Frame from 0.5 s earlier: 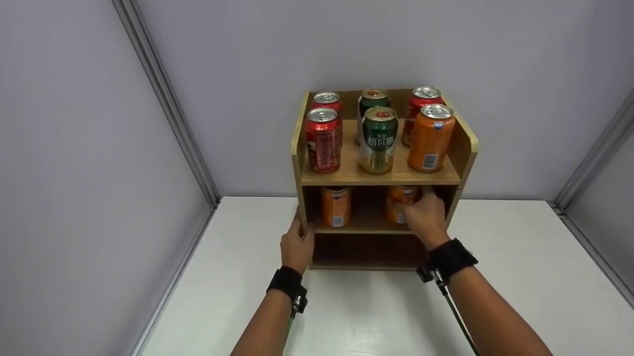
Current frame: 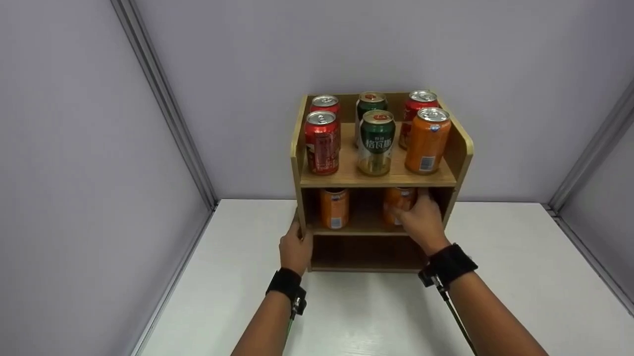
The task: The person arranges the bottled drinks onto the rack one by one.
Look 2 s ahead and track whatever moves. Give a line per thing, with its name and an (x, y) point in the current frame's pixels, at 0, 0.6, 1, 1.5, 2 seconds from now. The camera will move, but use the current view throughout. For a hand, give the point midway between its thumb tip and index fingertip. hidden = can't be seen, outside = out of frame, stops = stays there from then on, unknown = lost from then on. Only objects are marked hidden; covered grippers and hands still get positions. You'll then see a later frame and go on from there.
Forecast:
right hand: (400, 192) (409, 200) (428, 207) (447, 224) (449, 234)

